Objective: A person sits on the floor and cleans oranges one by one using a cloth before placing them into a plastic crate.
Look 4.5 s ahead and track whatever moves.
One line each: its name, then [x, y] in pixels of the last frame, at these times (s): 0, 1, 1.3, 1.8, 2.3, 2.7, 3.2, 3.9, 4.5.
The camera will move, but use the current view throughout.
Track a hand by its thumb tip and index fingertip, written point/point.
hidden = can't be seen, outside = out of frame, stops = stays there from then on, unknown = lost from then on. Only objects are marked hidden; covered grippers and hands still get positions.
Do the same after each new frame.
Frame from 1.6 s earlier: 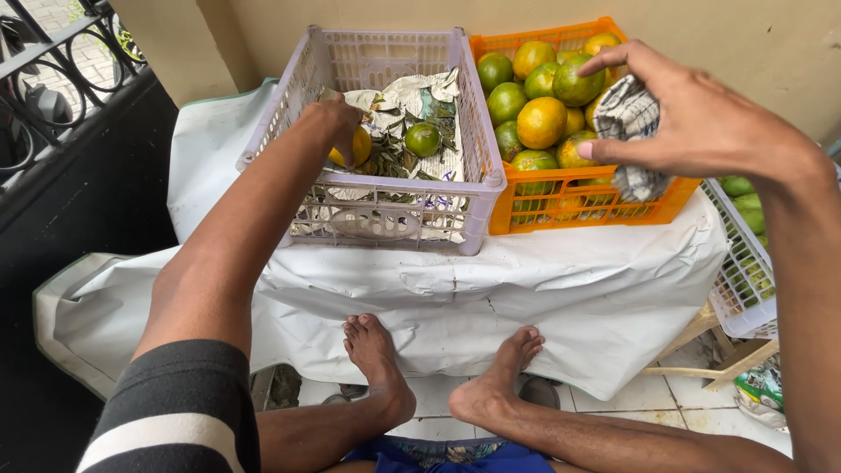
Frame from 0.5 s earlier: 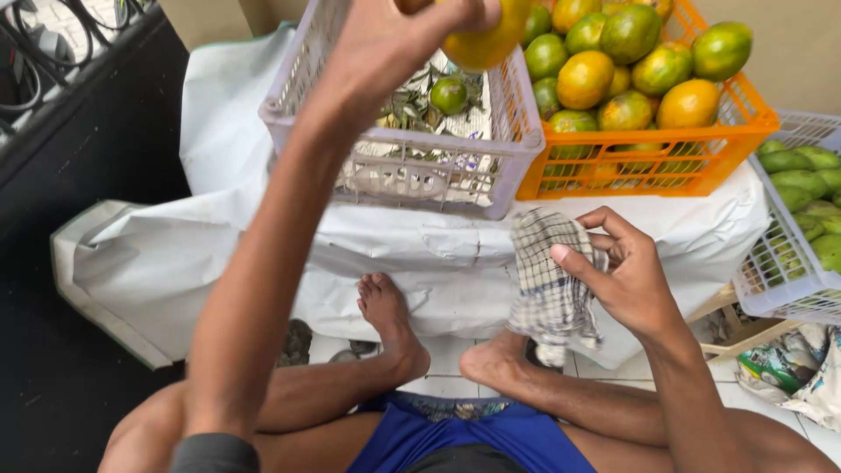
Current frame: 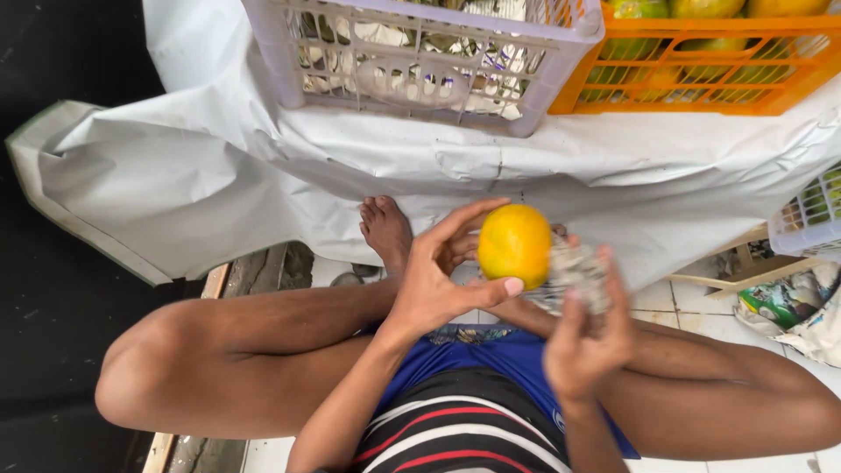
yellow orange: [515, 246] [484, 297] [496, 293] [476, 302] [480, 304] [469, 272] [473, 269] [474, 274] [482, 290]
checkered cloth: [576, 276] [496, 260] [528, 268] [491, 274] [486, 272] [493, 286] [512, 250] [503, 281] [506, 265]
left hand: [512, 291]/[506, 205] [496, 332]/[474, 255] [505, 331]/[485, 255] [501, 327]/[478, 264] [498, 328]/[478, 265] [485, 309]/[455, 243] [488, 310]/[453, 233] [493, 313]/[464, 237] [500, 329]/[472, 252]
right hand: [574, 294]/[605, 259] [521, 290]/[501, 248] [499, 314]/[546, 265] [500, 295]/[493, 264] [495, 286]/[481, 244] [495, 320]/[490, 279] [522, 290]/[514, 242] [512, 316]/[515, 270] [528, 288]/[516, 244]

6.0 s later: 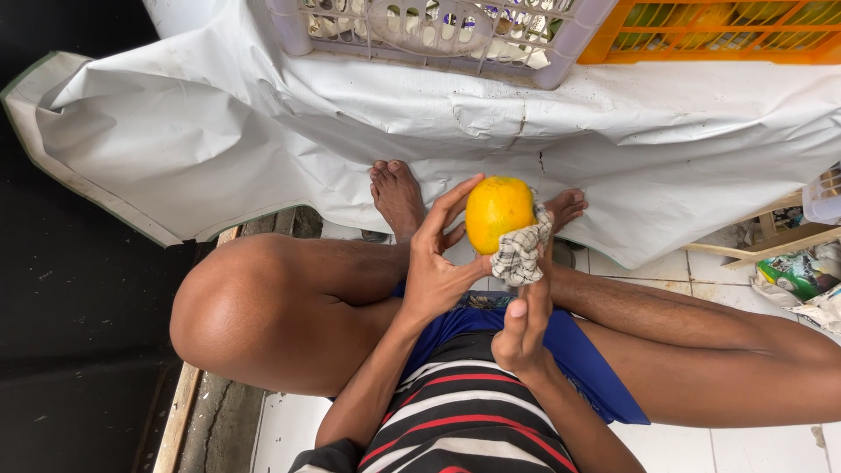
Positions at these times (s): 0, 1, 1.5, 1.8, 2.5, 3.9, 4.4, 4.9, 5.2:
yellow orange: [501, 214] [526, 246] [535, 244] [521, 230] [504, 201] [484, 213] [503, 247] [517, 260] [505, 240]
checkered cloth: [523, 251] [549, 200] [550, 193] [528, 272] [514, 243] [504, 249] [510, 200] [520, 204] [534, 209]
left hand: [508, 257]/[478, 177] [529, 290]/[494, 223] [538, 288]/[510, 219] [526, 272]/[494, 214] [514, 254]/[485, 205] [480, 248]/[471, 195] [509, 293]/[487, 202] [516, 298]/[498, 209] [518, 284]/[492, 193]
right hand: [506, 291]/[518, 254] [584, 217]/[570, 164] [581, 216]/[549, 223] [568, 235]/[532, 223] [495, 265]/[480, 234] [505, 290]/[533, 224] [532, 218]/[518, 174] [561, 220]/[524, 186] [557, 232]/[527, 215]

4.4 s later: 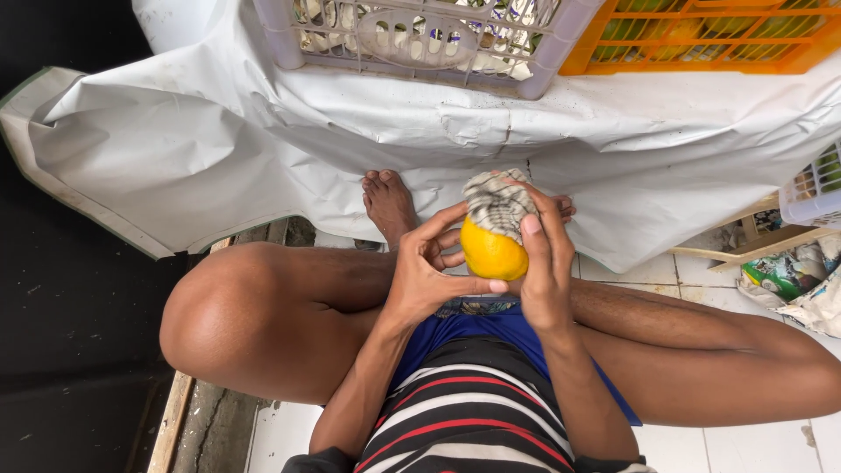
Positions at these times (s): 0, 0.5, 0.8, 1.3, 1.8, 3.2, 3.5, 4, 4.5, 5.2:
yellow orange: [494, 250] [508, 261] [496, 242] [483, 231] [507, 242] [665, 120] outside hidden outside outside
checkered cloth: [499, 204] [510, 208] [523, 212] [551, 316] [551, 289] [732, 198] [837, 90] outside outside outside
left hand: [501, 294]/[478, 207] [507, 299]/[488, 213] [509, 284]/[481, 197] [496, 272]/[458, 193] [517, 289]/[495, 208] [546, 256]/[511, 173] [564, 187]/[526, 81] outside outside outside
right hand: [521, 220]/[507, 179] [548, 222]/[513, 190] [545, 234]/[516, 218] [610, 299]/[552, 335] [494, 283]/[547, 215] [635, 174]/[740, 59] [715, 57]/outside unknown

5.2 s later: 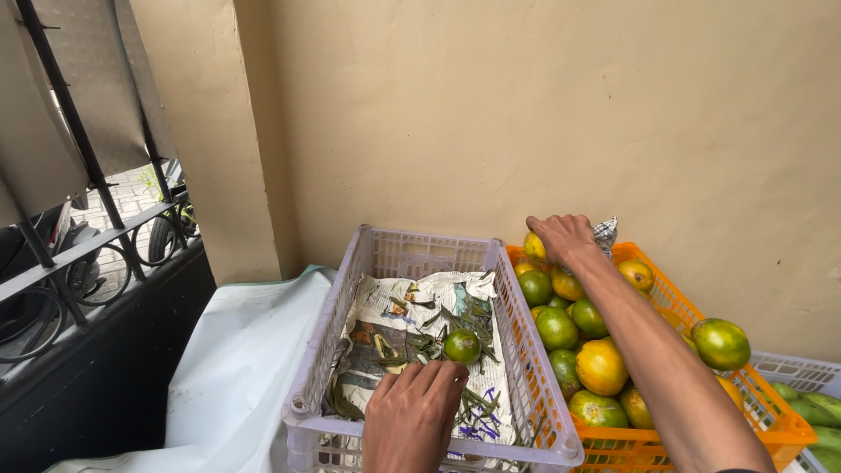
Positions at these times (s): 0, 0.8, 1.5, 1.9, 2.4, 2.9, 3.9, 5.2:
small green orange: [461, 347] [461, 347] [462, 338] [458, 341] [510, 280] outside outside outside
checkered cloth: [605, 235] [602, 238] [616, 220] [604, 219] [667, 222] outside outside outside
left hand: [458, 385]/[454, 376] [422, 350]/[440, 342] [458, 363]/[454, 329] [444, 358]/[452, 329] [514, 299]/[504, 259] outside outside outside
right hand: [554, 258]/[544, 232] [551, 260]/[539, 233] [538, 230]/[551, 208] [581, 196]/[598, 185] [685, 235]/[676, 211] outside/[694, 472] outside outside

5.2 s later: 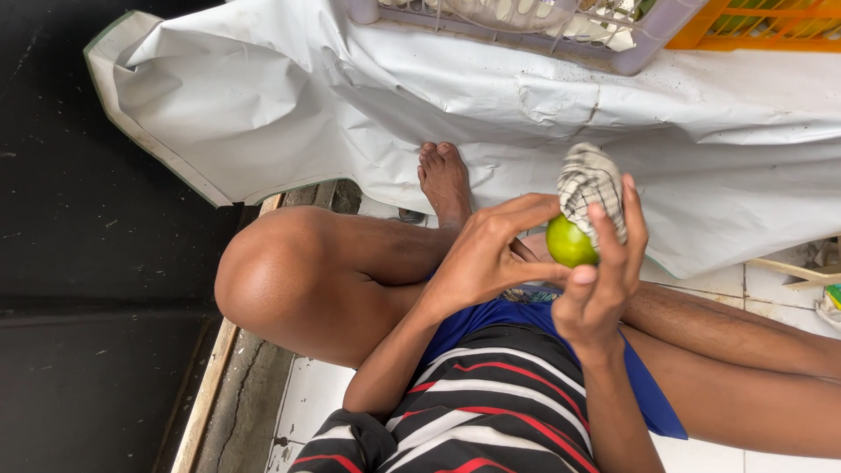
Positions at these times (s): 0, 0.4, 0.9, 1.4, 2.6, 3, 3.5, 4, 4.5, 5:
small green orange: [573, 239] [569, 209] [569, 200] [570, 207] [577, 221] [565, 201] [573, 213] [575, 220] [564, 214] [550, 220]
checkered cloth: [591, 191] [606, 216] [611, 209] [599, 235] [621, 205] [602, 217] [606, 224] [612, 211] [599, 197] [573, 186]
left hand: [570, 271]/[575, 196] [575, 254]/[566, 168] [579, 243]/[567, 158] [579, 249]/[574, 164] [581, 260]/[588, 180] [570, 240]/[555, 153] [573, 249]/[565, 163] [575, 254]/[574, 175] [572, 252]/[565, 175] [566, 248]/[547, 182]
right hand: [594, 264]/[596, 192] [576, 293]/[605, 214] [581, 283]/[601, 203] [600, 271]/[618, 199] [574, 277]/[616, 208] [585, 273]/[608, 194] [599, 269]/[619, 188] [602, 277]/[619, 193] [596, 269]/[594, 184] [562, 245]/[548, 181]

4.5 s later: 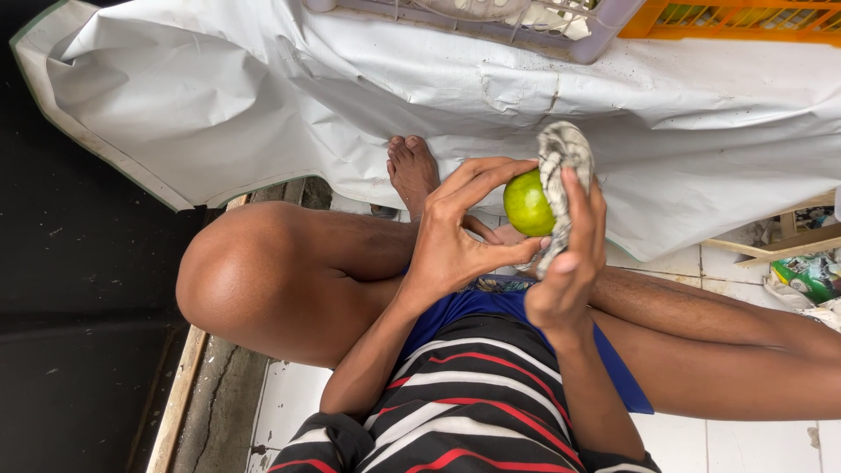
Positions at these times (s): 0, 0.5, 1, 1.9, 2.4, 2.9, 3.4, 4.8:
small green orange: [531, 202] [518, 209] [534, 199] [518, 213] [520, 211] [539, 206] [560, 200] [529, 196]
checkered cloth: [562, 184] [538, 174] [560, 190] [550, 185] [559, 187] [557, 208] [542, 259] [563, 161]
left hand: [540, 239]/[529, 163] [534, 236]/[513, 171] [545, 237]/[527, 160] [542, 249]/[526, 163] [545, 246]/[532, 165] [544, 244]/[540, 166] [561, 235]/[547, 164] [551, 236]/[544, 167]
right hand: [563, 255]/[558, 172] [530, 233]/[513, 170] [585, 231]/[549, 157] [545, 246]/[524, 180] [544, 252]/[530, 185] [536, 247]/[535, 197] [608, 215]/[564, 189] [544, 193]/[535, 150]

